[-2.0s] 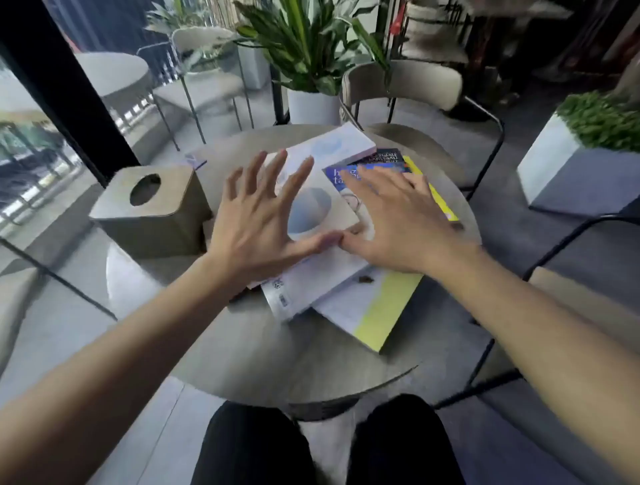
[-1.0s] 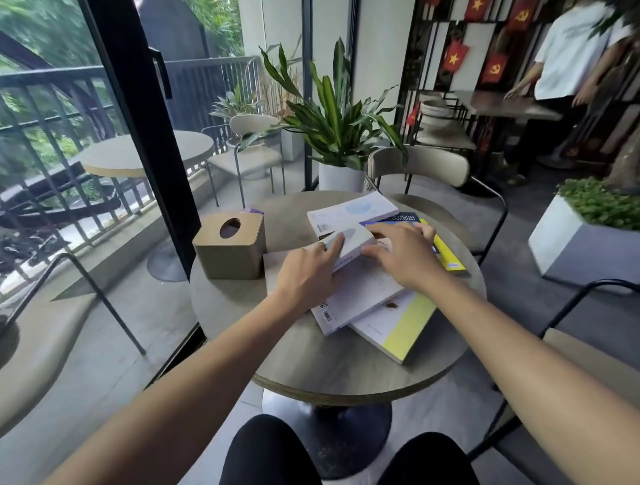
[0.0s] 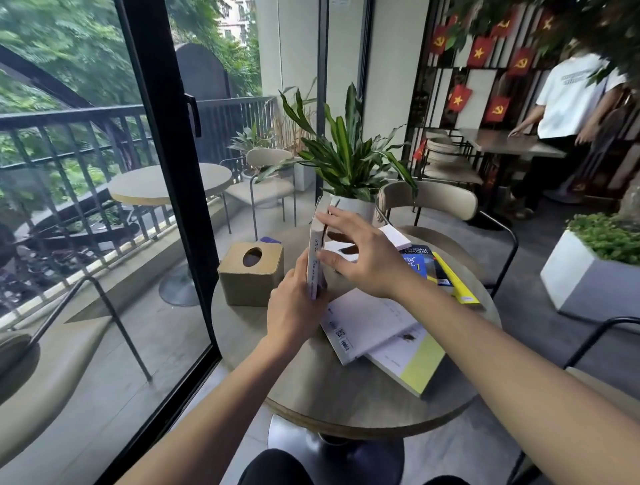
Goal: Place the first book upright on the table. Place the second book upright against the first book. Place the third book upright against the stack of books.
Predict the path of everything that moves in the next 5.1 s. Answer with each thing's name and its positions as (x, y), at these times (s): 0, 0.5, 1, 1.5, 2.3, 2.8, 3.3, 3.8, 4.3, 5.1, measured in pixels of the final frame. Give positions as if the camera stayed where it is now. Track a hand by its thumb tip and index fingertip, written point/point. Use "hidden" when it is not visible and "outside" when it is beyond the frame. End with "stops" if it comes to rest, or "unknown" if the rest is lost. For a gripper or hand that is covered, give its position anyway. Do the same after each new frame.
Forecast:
white book with line drawing: (366, 320) (366, 320) (372, 314) (375, 309) (331, 269) (324, 260) (327, 257) (328, 257) (337, 257) (336, 256)
white book with yellow band: (413, 355) (413, 355) (413, 355) (413, 355) (413, 355) (413, 355) (413, 355) (400, 342) (384, 290) (347, 270)
left hand: (321, 286)/(308, 251) (325, 284)/(310, 254) (311, 288)/(298, 255) (315, 289)/(304, 253) (346, 293)/(312, 250) (326, 287)/(312, 261) (325, 285)/(312, 258) (328, 286)/(312, 255) (349, 283)/(320, 254) (355, 296)/(317, 252)
right hand: (318, 252)/(317, 214) (338, 254)/(343, 207) (380, 294)/(414, 276) (383, 277)/(403, 269) (327, 210)/(326, 215) (307, 274)/(326, 211) (361, 297)/(376, 249) (372, 308)/(415, 297) (383, 239)/(405, 249) (356, 236)/(348, 224)

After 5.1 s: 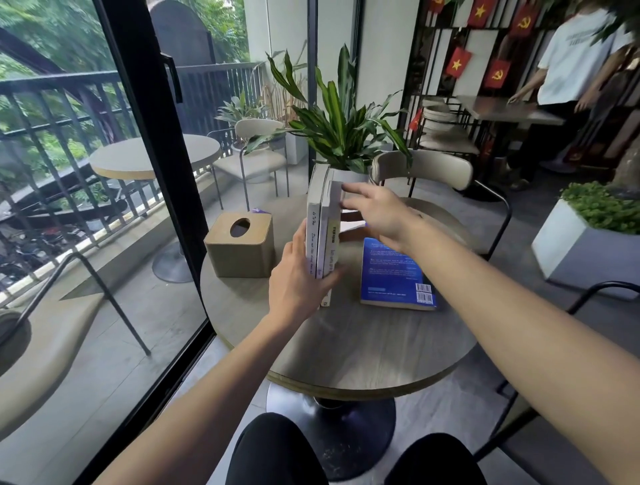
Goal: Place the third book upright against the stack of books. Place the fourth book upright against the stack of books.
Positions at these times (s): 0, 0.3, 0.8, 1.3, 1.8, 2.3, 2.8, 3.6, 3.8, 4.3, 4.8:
white book with line drawing: (324, 223) (323, 223) (326, 223) (328, 224) (329, 226) stops
white book with yellow band: (334, 235) (334, 236) (343, 232) (345, 231) (344, 234) (351, 231) (345, 228) (345, 228) (344, 225) stops
blue book: (395, 272) (395, 272) (398, 264) (387, 249) (368, 225) (363, 232) (356, 228) (352, 226) stops
left hand: (344, 265)/(305, 220) (339, 265)/(305, 223) (343, 263)/(307, 221) (346, 263)/(309, 220) (349, 266)/(313, 221) (367, 276)/(316, 219) (364, 276)/(312, 217) (359, 277)/(309, 223) (362, 280)/(308, 222) stops
right hand: (345, 202)/(336, 190) (356, 230)/(360, 201) (378, 261)/(406, 232) (387, 240)/(418, 226) (367, 236)/(377, 201) (355, 249)/(359, 202) (341, 250)/(353, 200) (343, 263)/(349, 209) (346, 268)/(345, 215) (355, 175)/(334, 188) (349, 197)/(330, 201)

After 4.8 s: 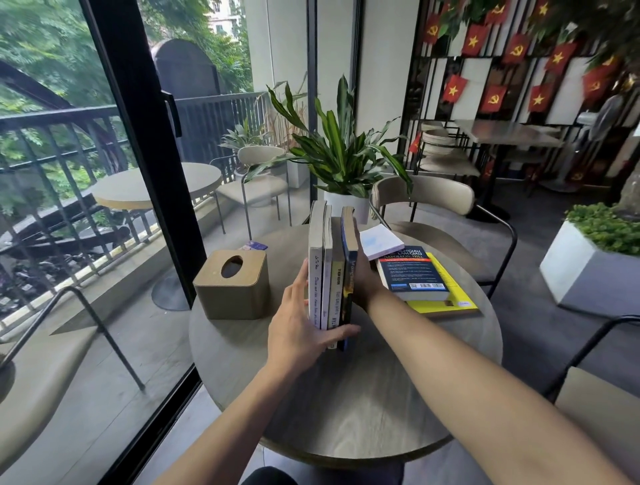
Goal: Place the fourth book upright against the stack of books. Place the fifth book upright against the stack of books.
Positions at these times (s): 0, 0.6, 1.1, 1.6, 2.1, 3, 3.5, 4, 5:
white book with blue circle: (316, 266) (311, 268) (303, 270) (302, 271) (302, 268) (308, 268) (306, 268) (309, 266) (313, 265)
white book with line drawing: (327, 268) (323, 269) (316, 271) (313, 272) (314, 269) (319, 269) (318, 269) (320, 267) (324, 266)
white book with pale blue watercolor: (376, 242) (376, 242) (366, 232) (362, 238) (363, 233) (361, 261) (365, 284) (356, 273) (359, 274)
left hand: (362, 325)/(306, 261) (357, 323)/(304, 266) (355, 324)/(303, 275) (352, 324)/(305, 280) (352, 322)/(302, 277) stops
right hand: (345, 234)/(326, 238) (352, 255)/(363, 225) (377, 246)/(394, 230) (371, 242)/(383, 232) (373, 233)/(385, 220) (353, 251)/(364, 222) (349, 264)/(352, 220) (372, 252)/(356, 249) (393, 267)/(423, 261)

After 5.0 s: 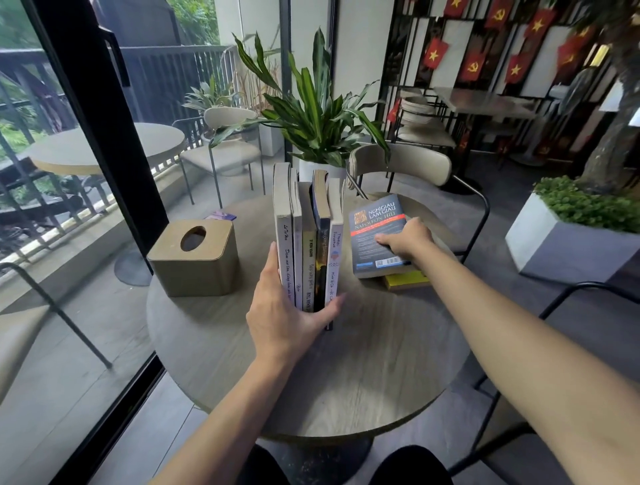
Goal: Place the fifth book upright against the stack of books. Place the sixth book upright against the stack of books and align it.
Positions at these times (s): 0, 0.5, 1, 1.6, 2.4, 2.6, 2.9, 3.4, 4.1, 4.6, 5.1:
white book with blue circle: (284, 236) (283, 237) (283, 237) (281, 234) (280, 235) (280, 234) (282, 235) (283, 236) (269, 236) (260, 229) (265, 228)
white book with line drawing: (297, 237) (297, 238) (296, 238) (294, 235) (294, 236) (295, 235) (296, 236) (296, 237) (281, 236) (272, 230) (276, 229)
white book with yellow band: (309, 246) (308, 247) (308, 248) (306, 245) (305, 247) (307, 246) (308, 246) (307, 248) (293, 246) (283, 238) (286, 237)
blue book: (322, 240) (322, 242) (321, 242) (319, 239) (319, 241) (320, 239) (321, 240) (321, 243) (306, 241) (296, 233) (299, 229)
white book with pale blue watercolor: (335, 245) (334, 247) (335, 246) (333, 243) (332, 246) (333, 245) (334, 245) (333, 246) (319, 244) (307, 235) (310, 231)
dark book with red stripe: (380, 236) (369, 243) (354, 262) (347, 266) (346, 268) (348, 267) (349, 267) (348, 268) (332, 259) (319, 249) (321, 245)
yellow book: (405, 275) (405, 275) (405, 275) (398, 256) (395, 247) (391, 241) (384, 234) (365, 261) (344, 245) (327, 233) (328, 229)
wooden tissue box: (194, 257) (194, 257) (194, 257) (194, 257) (194, 257) (194, 257) (194, 257) (194, 257) (194, 257) (202, 254) (226, 256)
left hand: (341, 294)/(274, 245) (342, 294)/(273, 245) (350, 301)/(271, 248) (353, 303)/(273, 253) (352, 304)/(275, 254) (352, 305)/(276, 252) (353, 304)/(276, 252) (345, 307)/(280, 238) (304, 285)/(262, 217) (298, 270)/(269, 225) (298, 283)/(275, 221)
right hand: (370, 238)/(401, 231) (375, 248)/(388, 225) (340, 276)/(343, 248) (375, 252)/(396, 223) (401, 255)/(422, 242) (404, 251)/(418, 235) (390, 257)/(409, 225) (344, 321)/(341, 277) (307, 313)/(326, 253) (297, 300)/(315, 240) (299, 294)/(314, 234)

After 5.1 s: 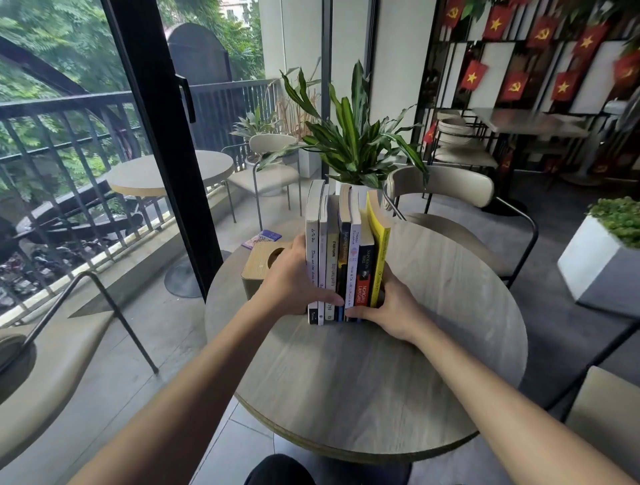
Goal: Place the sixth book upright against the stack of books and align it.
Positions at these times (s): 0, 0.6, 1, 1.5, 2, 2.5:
left hand: (342, 301)/(321, 242) (334, 297)/(313, 237) (325, 302)/(313, 243) (330, 304)/(321, 252) (335, 302)/(303, 243) (336, 303)/(292, 236)
right hand: (344, 311)/(358, 255) (344, 310)/(358, 255) (347, 310)/(360, 255) (348, 310)/(359, 259) (347, 309)/(360, 256) (347, 311)/(376, 249)

